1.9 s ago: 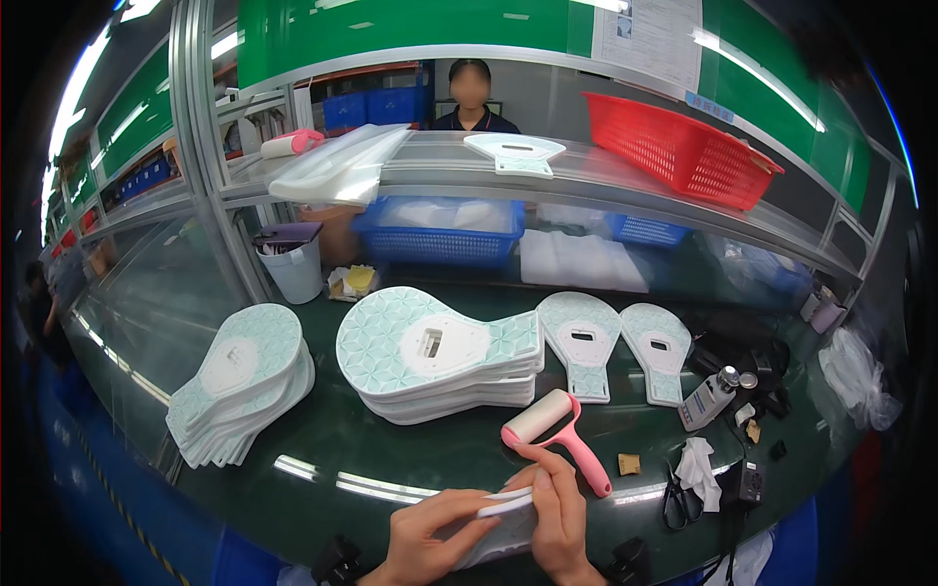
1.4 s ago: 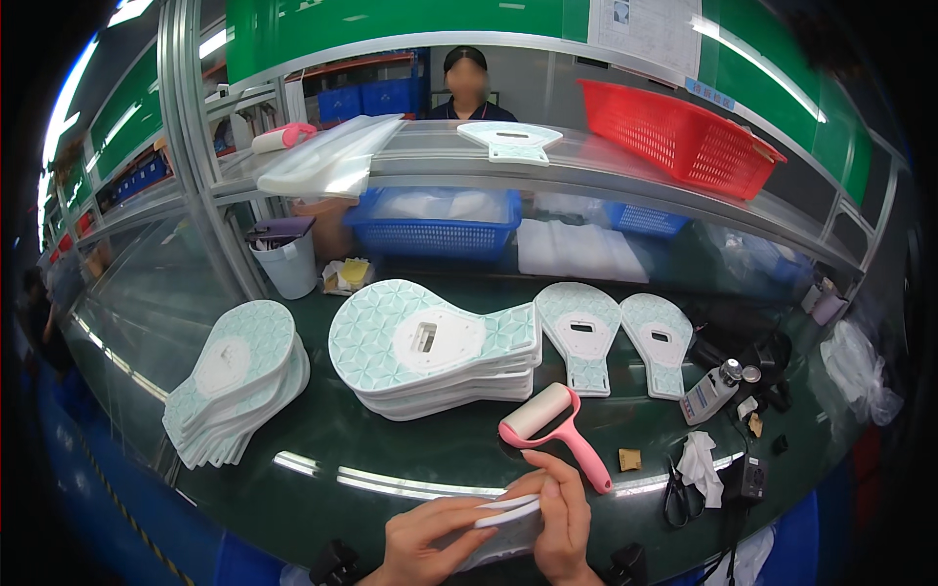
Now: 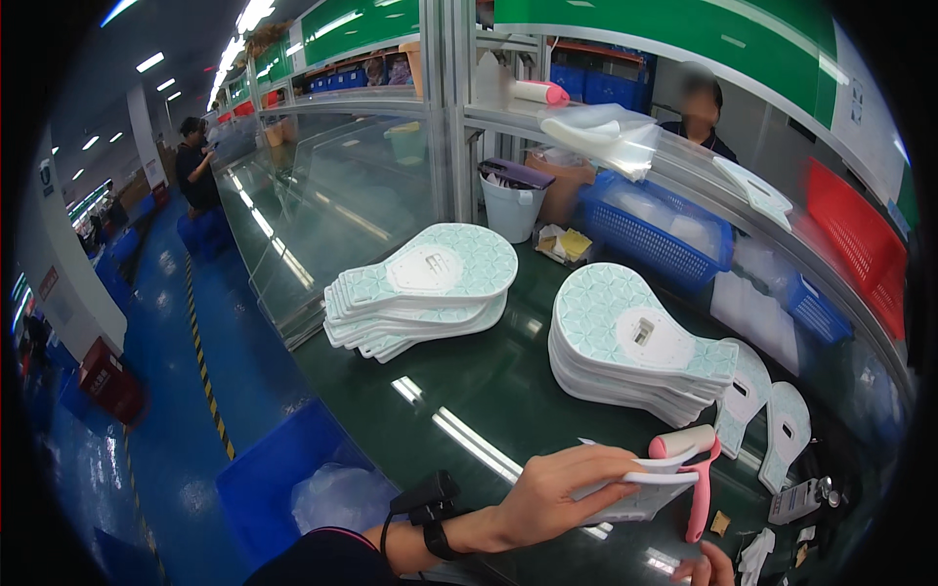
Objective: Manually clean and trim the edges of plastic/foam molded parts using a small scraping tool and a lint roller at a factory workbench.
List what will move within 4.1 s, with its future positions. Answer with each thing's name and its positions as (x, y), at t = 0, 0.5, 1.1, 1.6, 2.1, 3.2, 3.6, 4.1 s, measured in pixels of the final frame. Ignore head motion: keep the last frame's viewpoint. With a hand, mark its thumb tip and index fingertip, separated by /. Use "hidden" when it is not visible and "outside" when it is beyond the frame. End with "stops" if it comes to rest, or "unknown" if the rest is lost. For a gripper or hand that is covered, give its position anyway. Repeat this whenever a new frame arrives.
pair of white and mint molded plates: (645, 486) (654, 512) (652, 536) (653, 522) (640, 525) (660, 544) stops
small scraper blade in tan paper: (720, 522) (720, 522) (720, 522) (720, 522) (716, 516) outside outside outside
left hand: (622, 489)/(633, 465) (605, 528)/(641, 507) (629, 552)/(621, 533) (626, 541)/(635, 527) (607, 535)/(628, 512) (608, 563)/(646, 548) (612, 562)/(648, 544) (617, 555)/(638, 549)
right hand: (696, 565)/(705, 539) (717, 534)/(717, 497) (690, 583)/(702, 542) (640, 557)/(673, 517) (717, 523)/(733, 513) (631, 569)/(670, 571) (604, 583)/(633, 582) (637, 559)/(672, 570)

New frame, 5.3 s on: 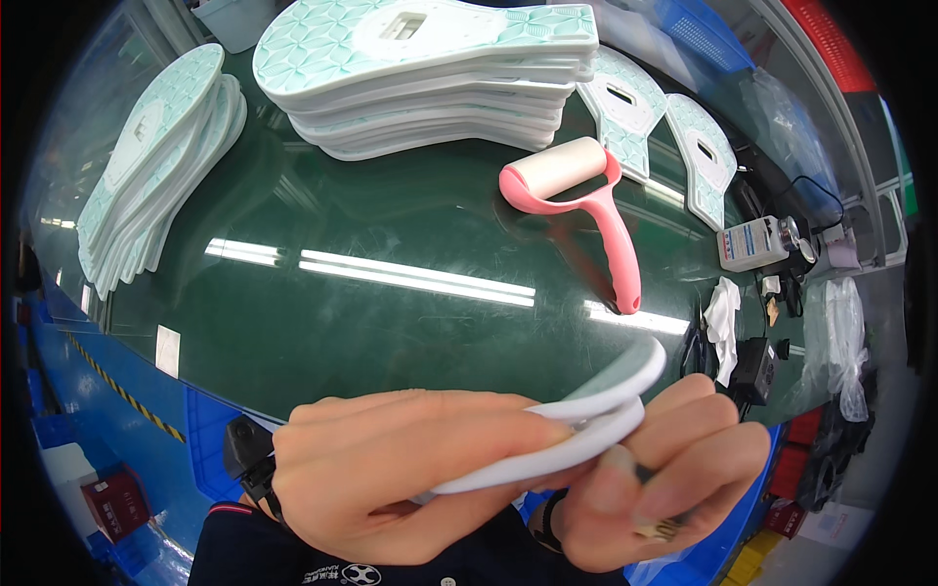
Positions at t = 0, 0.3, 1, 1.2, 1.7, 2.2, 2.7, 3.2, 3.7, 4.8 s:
pair of white and mint molded plates: (575, 422) (583, 447) (550, 397) (522, 395) (513, 346) (495, 332) (527, 334) (534, 326) (518, 338) (541, 295)
small scraper blade in tan paper: (655, 513) (640, 572) (613, 537) (627, 501) (621, 435) (587, 395) (671, 411) (729, 420) (742, 469) (772, 484)
left hand: (500, 455)/(546, 431) (511, 472)/(534, 460) (484, 439)/(515, 399) (497, 403)/(512, 359) (497, 360)/(505, 309) (494, 351)/(490, 304) (514, 348)/(536, 298) (535, 345)/(575, 285) (523, 366)/(557, 286) (457, 353)/(526, 276)
right hand: (550, 494)/(640, 503) (543, 524)/(640, 528) (520, 441)/(573, 467) (539, 417)/(586, 424) (512, 374)/(554, 361) (507, 350)/(538, 338) (551, 353)/(596, 344) (613, 350)/(657, 348) (614, 354)/(667, 367) (504, 392)/(635, 375)

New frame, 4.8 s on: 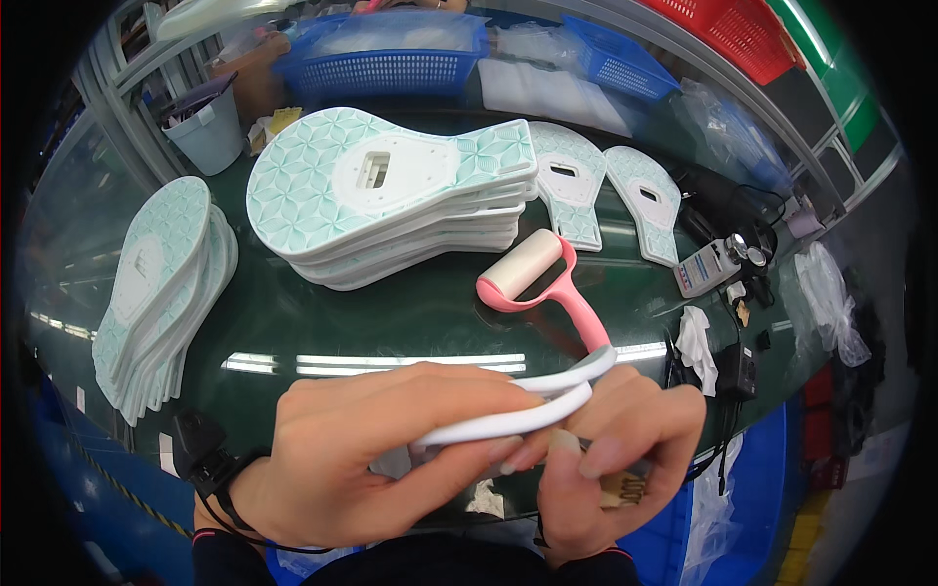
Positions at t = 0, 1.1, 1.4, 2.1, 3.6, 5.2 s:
pair of white and mint molded plates: (528, 407) (566, 414) (562, 415) (568, 412) (569, 426) (567, 421)
small scraper blade in tan paper: (620, 483) (616, 494) (611, 492) (641, 457) (621, 501) (611, 503)
left hand: (486, 448)/(517, 398) (498, 457)/(537, 417) (496, 462)/(531, 419) (499, 457)/(532, 427) (493, 463)/(543, 428) (503, 464)/(549, 425)
right hand: (519, 463)/(585, 441) (529, 469)/(583, 489) (529, 461)/(584, 468) (581, 449)/(635, 441) (544, 483)/(617, 471) (542, 478)/(595, 464)

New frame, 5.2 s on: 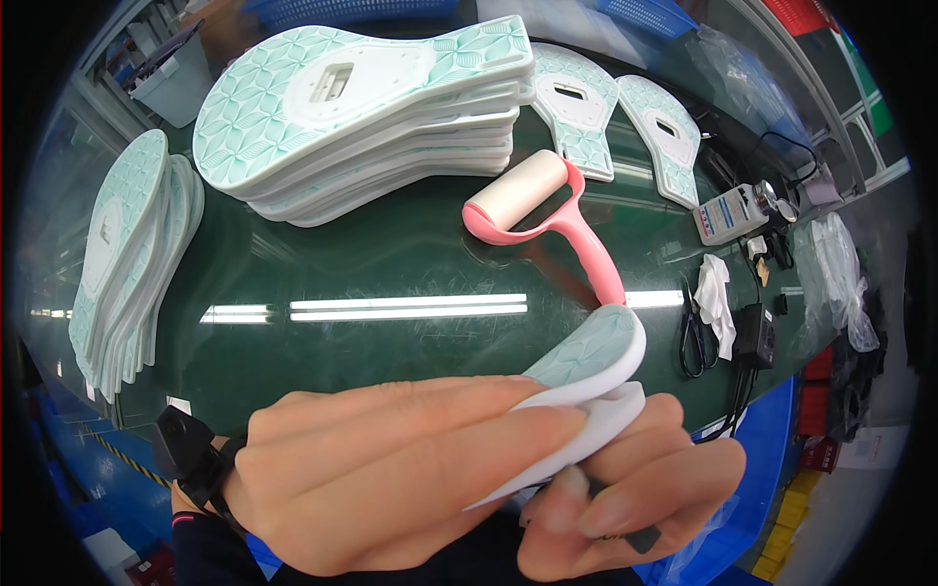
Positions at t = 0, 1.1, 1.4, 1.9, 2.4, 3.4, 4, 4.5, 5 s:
pair of white and mint molded plates: (580, 404) (600, 451) (593, 443) (608, 424) (596, 414) (593, 404) (596, 409) (596, 407) (595, 401)
small scraper blade in tan paper: (630, 533) hidden hidden hidden (655, 527) (702, 478) (654, 542) (660, 519) (652, 514)
left hand: (488, 455)/(553, 411) (516, 508)/(537, 468) (514, 497)/(536, 454) (497, 480)/(552, 452) (496, 465)/(547, 433) (499, 457)/(553, 427) (503, 443)/(553, 422) (503, 458)/(559, 421) (512, 459)/(562, 420)
right hand: (539, 480)/(616, 482) (593, 535)/(694, 538) (586, 528)/(676, 533) (572, 492)/(664, 524) (559, 457)/(624, 486) (702, 476)/(723, 388) (546, 537)/(630, 542) (554, 457)/(628, 469) (536, 501)/(608, 512)

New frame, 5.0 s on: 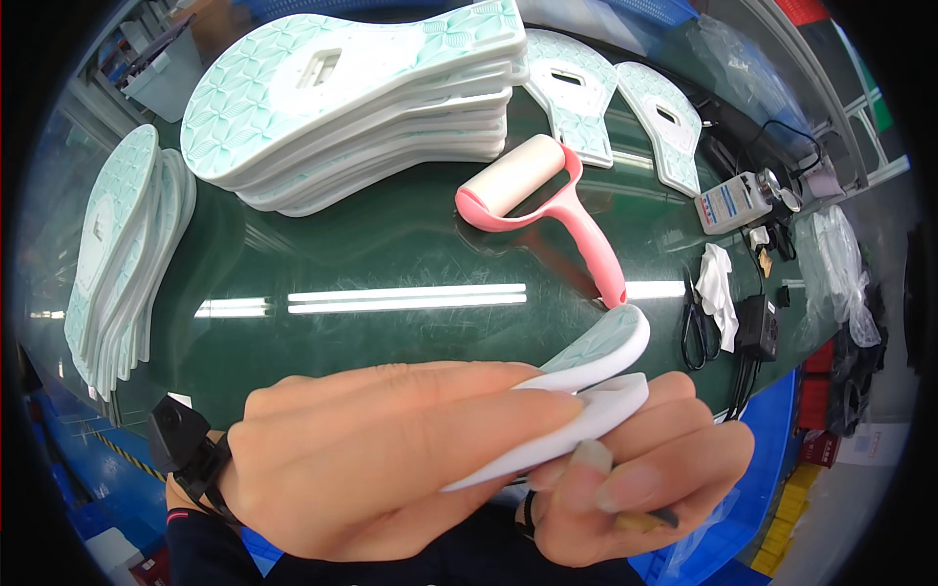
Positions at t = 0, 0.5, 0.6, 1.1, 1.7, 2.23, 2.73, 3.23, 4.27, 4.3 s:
pair of white and mint molded plates: (580, 393) (549, 372) (587, 391) (583, 389) (578, 387) (580, 384) (578, 384) (566, 358) (581, 433) (586, 442)
small scraper blade in tan paper: (642, 517) (619, 487) (635, 528) (632, 523) (665, 483) (681, 513) (671, 509) (662, 504) hidden hidden
right hand: (517, 500)/(592, 516) (499, 483)/(550, 455) (528, 516)/(587, 485) (506, 513)/(566, 489) (545, 462)/(618, 450) (572, 517)/(642, 506) (575, 486)/(656, 470) (514, 482)/(602, 493) (529, 508)/(621, 538) (536, 496)/(626, 529)

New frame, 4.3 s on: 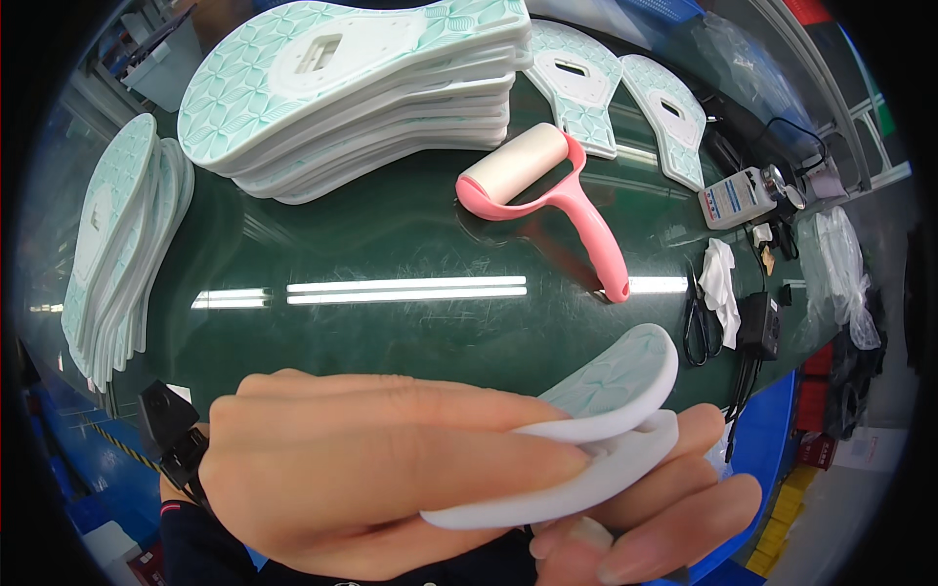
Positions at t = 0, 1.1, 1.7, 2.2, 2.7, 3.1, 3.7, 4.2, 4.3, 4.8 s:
pair of white and mint molded plates: (594, 437) (594, 405) (592, 430) (598, 422) (592, 420) (586, 416) (581, 409) (591, 406) (585, 406) (606, 443)
small scraper blade in tan paper: hidden (668, 524) hidden hidden (653, 556) (659, 538) (663, 524) (667, 521) (671, 518) (669, 534)
left hand: (478, 488)/(521, 452) (490, 449)/(544, 416) (506, 479)/(519, 456) (515, 461)/(534, 440) (506, 472)/(553, 431) (509, 452)/(534, 431) (486, 461)/(533, 430) (501, 458)/(546, 430) (496, 459)/(539, 428) (509, 500)/(550, 474)
right hand: (541, 496)/(636, 530) (550, 493)/(646, 491) (553, 544)/(641, 515) (538, 492)/(611, 523) (546, 503)/(627, 523) (560, 458)/(627, 489) (562, 467)/(636, 498) (520, 488)/(588, 506) (529, 492)/(612, 498) (590, 510)/(653, 534)

